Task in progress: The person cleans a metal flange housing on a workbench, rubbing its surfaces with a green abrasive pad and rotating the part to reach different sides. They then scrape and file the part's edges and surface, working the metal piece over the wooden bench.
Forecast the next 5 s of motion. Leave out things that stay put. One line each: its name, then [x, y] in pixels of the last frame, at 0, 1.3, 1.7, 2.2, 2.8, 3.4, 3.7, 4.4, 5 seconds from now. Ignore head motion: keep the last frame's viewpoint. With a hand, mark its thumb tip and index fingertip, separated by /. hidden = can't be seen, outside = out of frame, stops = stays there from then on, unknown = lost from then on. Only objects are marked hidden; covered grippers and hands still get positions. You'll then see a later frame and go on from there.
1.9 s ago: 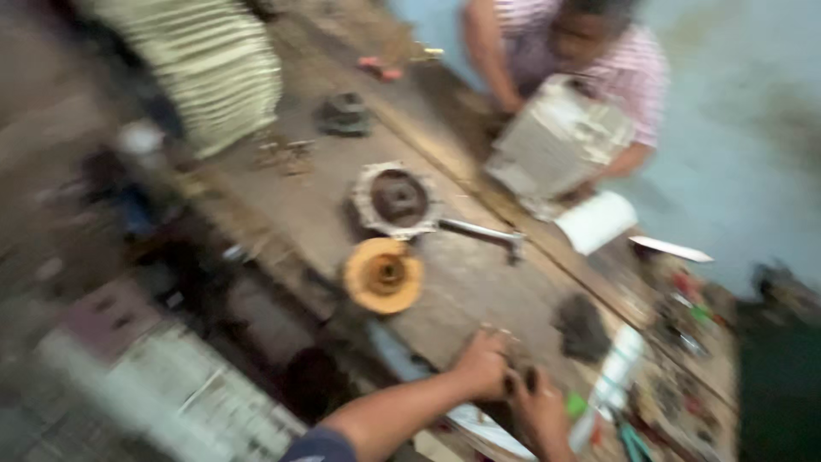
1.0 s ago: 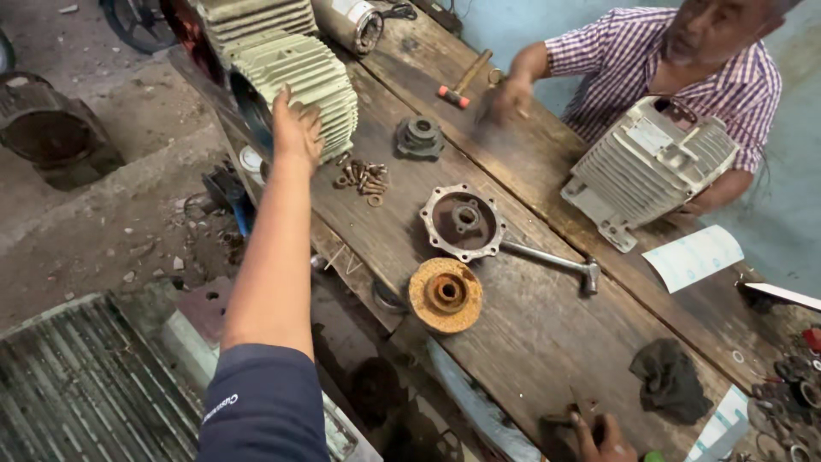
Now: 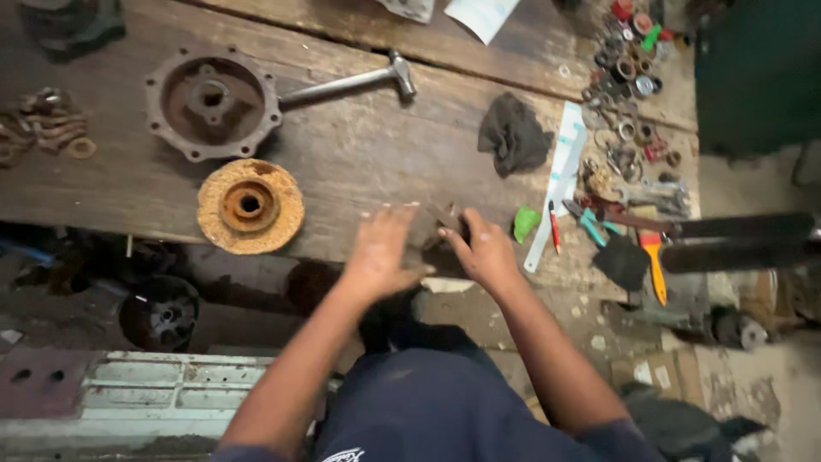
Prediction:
small round metal flange: [440, 250] [435, 228] [436, 224] [435, 221] [435, 222] [433, 231] [429, 234] [439, 233] [437, 233]
flat metal file: [472, 234] [483, 238] [474, 238] [475, 235] [483, 229] [476, 233] [475, 235] [492, 233] [498, 233]
left hand: [431, 270]/[415, 203] [441, 238]/[442, 200] [443, 237]/[442, 195] [445, 230]/[441, 192] [444, 235]/[438, 197] [437, 248]/[434, 217] [434, 242]/[439, 205] [441, 246]/[439, 225] [441, 251]/[441, 217]
right hand: [443, 233]/[464, 225] [444, 227]/[460, 231] [445, 234]/[459, 234] [443, 231]/[458, 235] [451, 214]/[467, 215] [445, 220]/[463, 223] [441, 224]/[459, 225] [449, 222]/[466, 226] [461, 216]/[477, 220]

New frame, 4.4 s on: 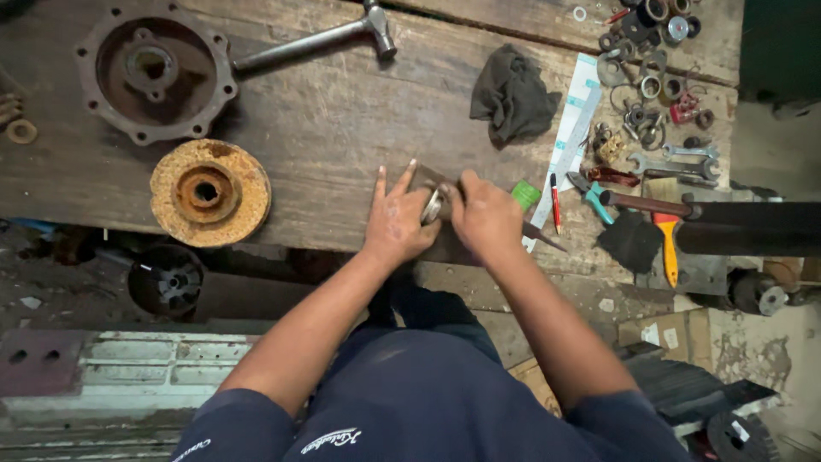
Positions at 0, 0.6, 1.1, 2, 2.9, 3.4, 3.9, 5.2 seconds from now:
small round metal flange: [432, 205] [430, 206] [428, 209] [427, 207] [425, 209] [418, 197] [401, 193] [412, 184]
flat metal file: [488, 208] [496, 207] [485, 216] [484, 212] [475, 220] [575, 224] [582, 215] [582, 215]
green abrasive pad: [525, 196] [525, 196] [525, 196] [525, 196] [525, 196] [525, 196] [507, 199] [435, 186]
left hand: [435, 220]/[433, 197] [434, 226]/[434, 188] [430, 223]/[427, 206] [427, 226]/[428, 201] [427, 219]/[433, 186] [424, 211]/[425, 173] [413, 207]/[407, 162] [418, 188]/[409, 150]
right hand: [440, 196]/[460, 200] [455, 189]/[473, 193] [444, 196]/[463, 203] [438, 198]/[455, 202] [430, 204]/[447, 200] [561, 215]/[578, 200] [501, 212]/[502, 172] [416, 182]/[421, 159]

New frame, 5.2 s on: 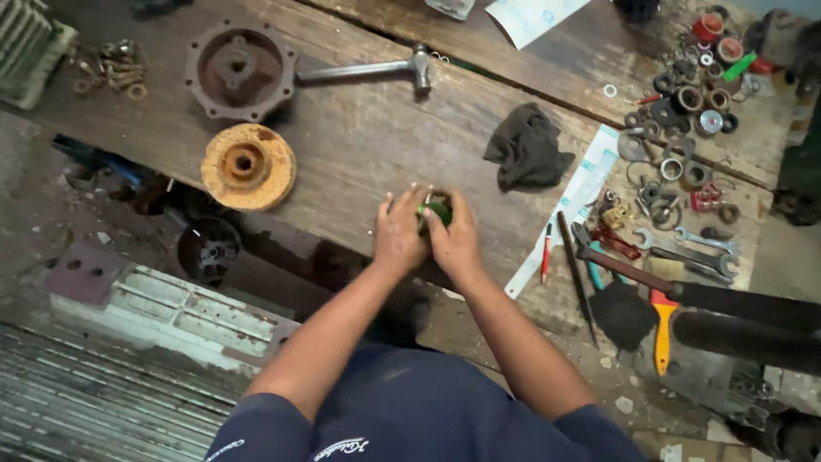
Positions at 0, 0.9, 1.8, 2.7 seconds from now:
green abrasive pad: [437, 212] [430, 230] [428, 218] [424, 233]
right hand: [425, 206]/[436, 188] [431, 197]/[451, 210] [435, 191]/[466, 186] [427, 198]/[448, 192]

